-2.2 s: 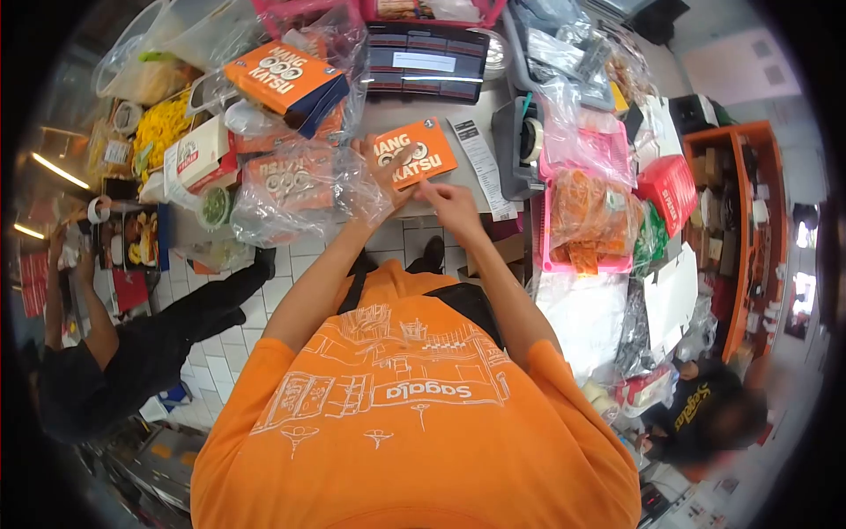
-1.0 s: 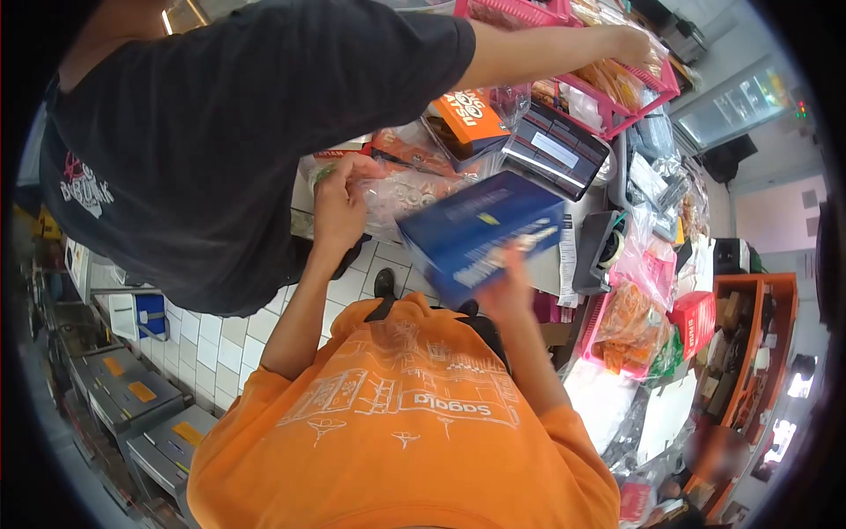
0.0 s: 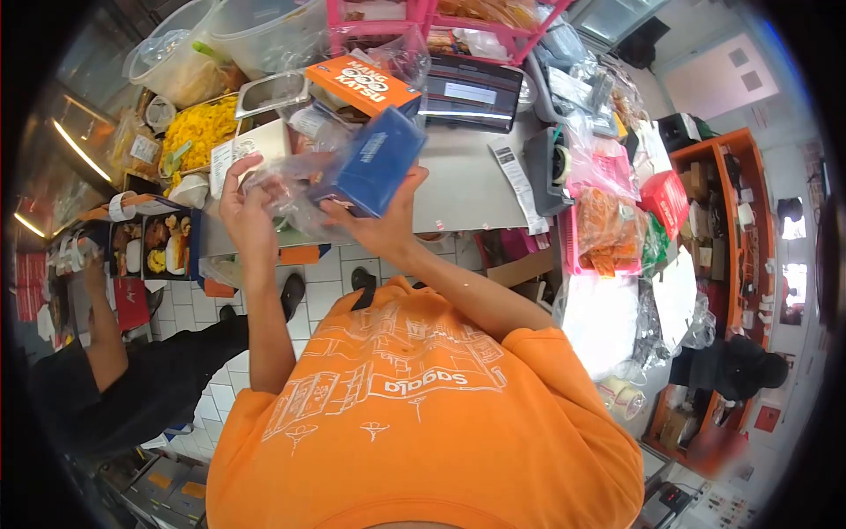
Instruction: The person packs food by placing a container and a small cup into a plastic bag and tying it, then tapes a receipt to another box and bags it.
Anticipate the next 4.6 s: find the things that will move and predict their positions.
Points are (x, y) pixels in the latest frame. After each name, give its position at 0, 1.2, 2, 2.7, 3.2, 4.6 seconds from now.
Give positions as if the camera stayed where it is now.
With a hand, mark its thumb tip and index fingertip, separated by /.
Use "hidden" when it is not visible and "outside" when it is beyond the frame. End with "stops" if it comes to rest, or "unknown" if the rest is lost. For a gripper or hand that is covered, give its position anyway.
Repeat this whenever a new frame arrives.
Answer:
orange and blue Mang Katsu box: (373, 164) (340, 199) (423, 192) (423, 192) (423, 192) (487, 150)
large clear plastic bag: (293, 189) (319, 191) (402, 175) (424, 189) (399, 204) (486, 195)
left hand: (267, 190)/(260, 157) (294, 196)/(271, 139) (328, 164)/(308, 107) (440, 198)/(427, 168) (407, 220)/(402, 188) (400, 130)/(384, 118)
right hand: (340, 209)/(382, 168) (337, 238)/(328, 187) (496, 173)/(499, 118) (400, 228)/(397, 179) (409, 213)/(403, 181) (543, 201)/(594, 173)

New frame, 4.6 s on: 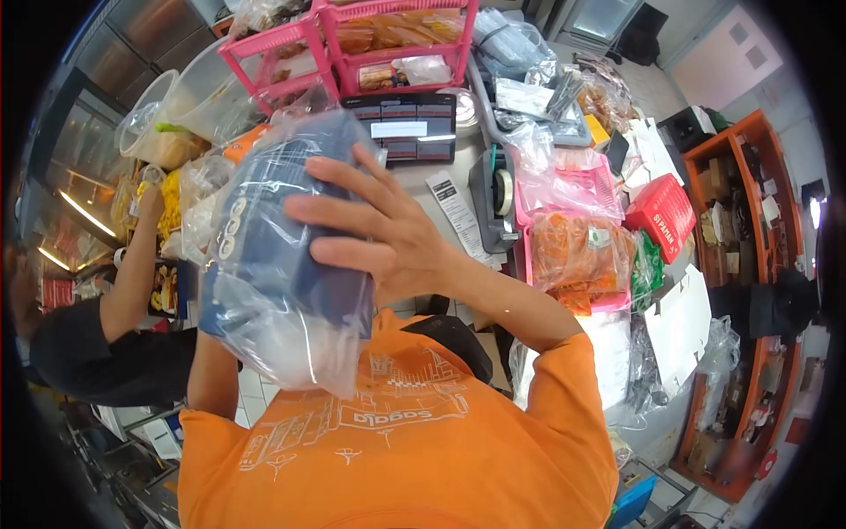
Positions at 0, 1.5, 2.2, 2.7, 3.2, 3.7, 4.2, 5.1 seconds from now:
orange and blue Mang Katsu box: (293, 225) (336, 250) (327, 253) stops
large clear plastic bag: (291, 271) (359, 235) (341, 228) (335, 232) (342, 239) (341, 256) (334, 244) (341, 257)
left hand: (238, 217)/(241, 202) (342, 243)/(338, 244) (326, 228)/(322, 230) (308, 217)/(302, 204) (326, 234)/(327, 221) (313, 260)/(317, 250) (300, 258)/(302, 247) (314, 236)/(311, 230)
right hand: (337, 273)/(317, 250) (198, 162)/(199, 158) (213, 160)/(218, 156) (300, 185)/(306, 185) (347, 224)/(347, 218) (330, 237)/(324, 232) (322, 239)/(324, 232) (328, 230)/(334, 224)

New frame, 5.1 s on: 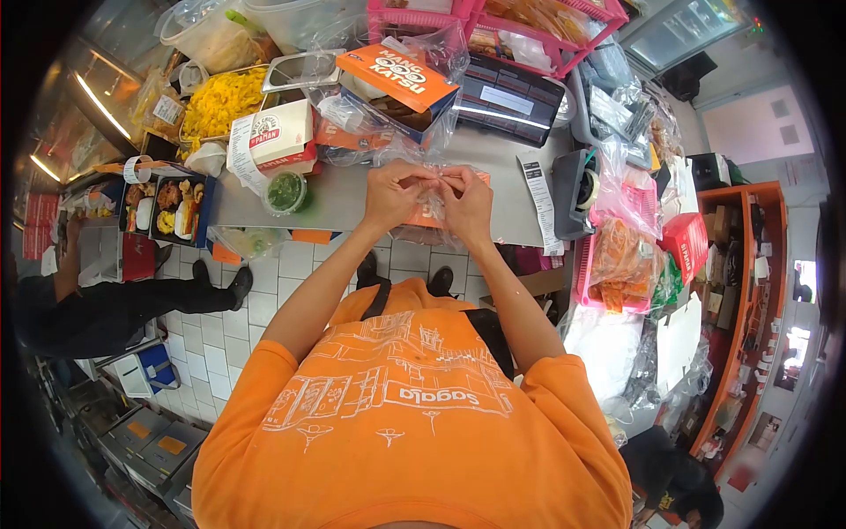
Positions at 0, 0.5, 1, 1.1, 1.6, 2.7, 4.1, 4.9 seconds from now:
orange and blue Mang Katsu box: (431, 204) (431, 204) (431, 204) (431, 204) (431, 204) (431, 204) (469, 189) (460, 186)
large clear plastic bag: (430, 209) (433, 205) (431, 201) (440, 199) (405, 179) (405, 179) (450, 189) (445, 190)
long receipt with black header: (541, 204) (541, 204) (541, 204) (541, 204) (542, 208) (543, 232) (474, 210) (467, 211)
left hand: (433, 182)/(432, 174) (433, 183)/(431, 174) (435, 188)/(434, 179) (434, 187)/(432, 179) (536, 166)/(524, 154) (560, 230)/(554, 194) (460, 220)/(489, 195) (438, 229)/(477, 192)
right hand: (442, 179)/(448, 174) (443, 178)/(444, 173) (442, 182)/(444, 182) (507, 178)/(505, 173) (588, 210)/(593, 222) (585, 214)/(576, 200) (581, 222)/(571, 232) (471, 229)/(464, 249)

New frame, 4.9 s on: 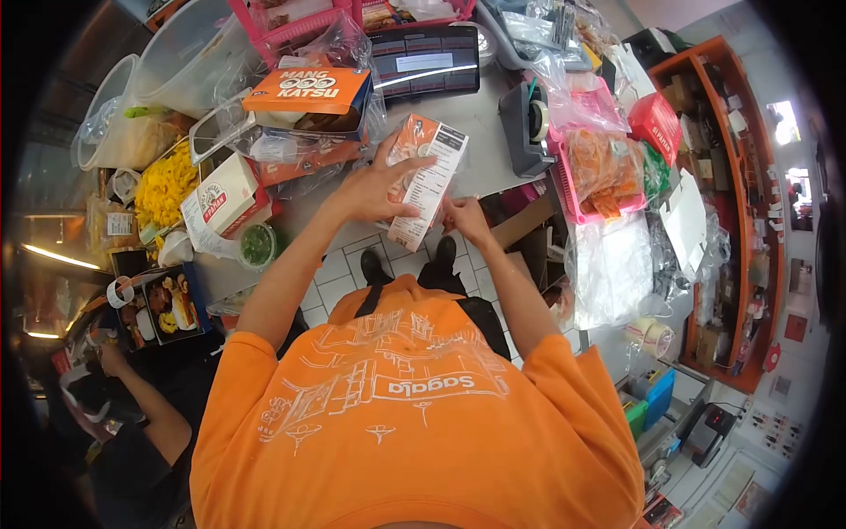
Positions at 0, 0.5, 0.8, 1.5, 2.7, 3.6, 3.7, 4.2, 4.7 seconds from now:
long receipt with black header: (428, 186) (444, 157) stops
small clear plastic bag: hidden hidden hidden hidden (522, 7) (603, 18) (612, 23) (607, 65) (628, 108)
left hand: (409, 216)/(430, 165) (372, 213)/(365, 190) (332, 224)/(330, 220) (386, 307)/(388, 310) (405, 311)/(402, 312) (417, 314)/(410, 315) (455, 249)/(442, 244) (615, 65)/(601, 30) (638, 101)/(630, 71)
right hand: (442, 199)/(444, 220) (456, 172)/(464, 166) (545, 110)/(536, 108) (555, 90)/(557, 81) (534, 15)/(533, 9) (627, 26)/(623, 21) (635, 29)/(631, 19) (606, 71)/(612, 55) (633, 92)/(630, 86)

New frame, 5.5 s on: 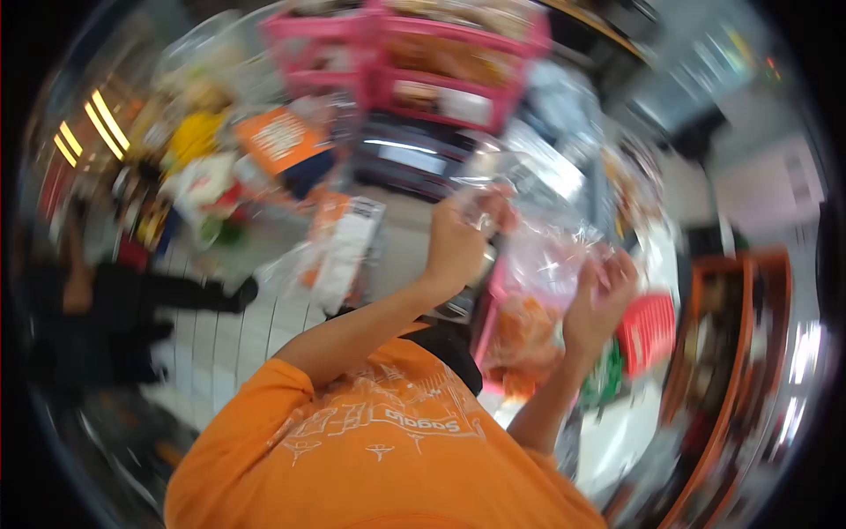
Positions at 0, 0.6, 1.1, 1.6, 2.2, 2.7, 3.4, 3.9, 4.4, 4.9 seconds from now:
small clear plastic bag: (535, 218) (269, 285) (186, 302) (212, 299) (244, 301) (235, 320) (208, 319) (184, 250) (215, 251) (230, 250)
small cup of green sauce: (215, 230) (215, 230) (215, 230) (215, 230) (215, 230) (215, 230) (215, 230) (200, 228) (202, 243) (222, 241)
left hand: (507, 212)/(514, 203) (260, 281)/(263, 304) (165, 270)/(165, 264) (213, 293)/(215, 275) (234, 289)/(221, 283) (221, 303)/(212, 295) (201, 324)/(195, 312) (175, 254)/(177, 249) (211, 241)/(217, 242) (210, 244)/(213, 235)
right hand: (604, 262)/(621, 253) (263, 268)/(274, 265) (175, 255)/(203, 277) (198, 270)/(218, 275) (263, 311)/(264, 317) (272, 335)/(275, 338) (193, 266)/(199, 230) (189, 243)/(201, 203) (211, 255)/(204, 219) (249, 236)/(258, 230)

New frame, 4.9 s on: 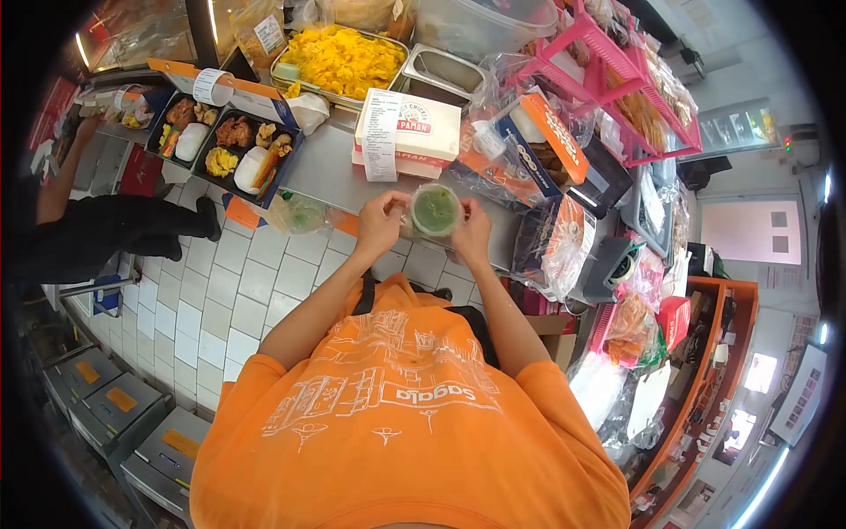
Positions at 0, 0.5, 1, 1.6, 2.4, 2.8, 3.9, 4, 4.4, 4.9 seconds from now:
small clear plastic bag: (426, 221) (419, 221) (421, 218) (459, 220) (467, 205) (465, 205) (459, 213) (455, 216) (465, 213) (466, 216)
small cup of green sauce: (434, 210) (430, 211) (427, 211) (464, 216) (483, 215) (484, 228) stops
left hand: (401, 209)/(408, 199) (396, 210)/(406, 194) (391, 201)/(395, 190) (428, 188)/(434, 176) (433, 197)/(440, 189) (435, 197)/(448, 182) (472, 188)/(472, 184) (471, 192)/(467, 189) (474, 192)/(478, 187) (473, 194)/(480, 190)
right hand: (453, 208)/(456, 203) (421, 223)/(451, 187) (430, 233)/(450, 185) (499, 214)/(507, 204) (519, 204)/(515, 190) (508, 216)/(512, 195) (473, 200)/(480, 192) (474, 202)/(476, 191) (485, 200)/(485, 191) (481, 202)/(478, 202)

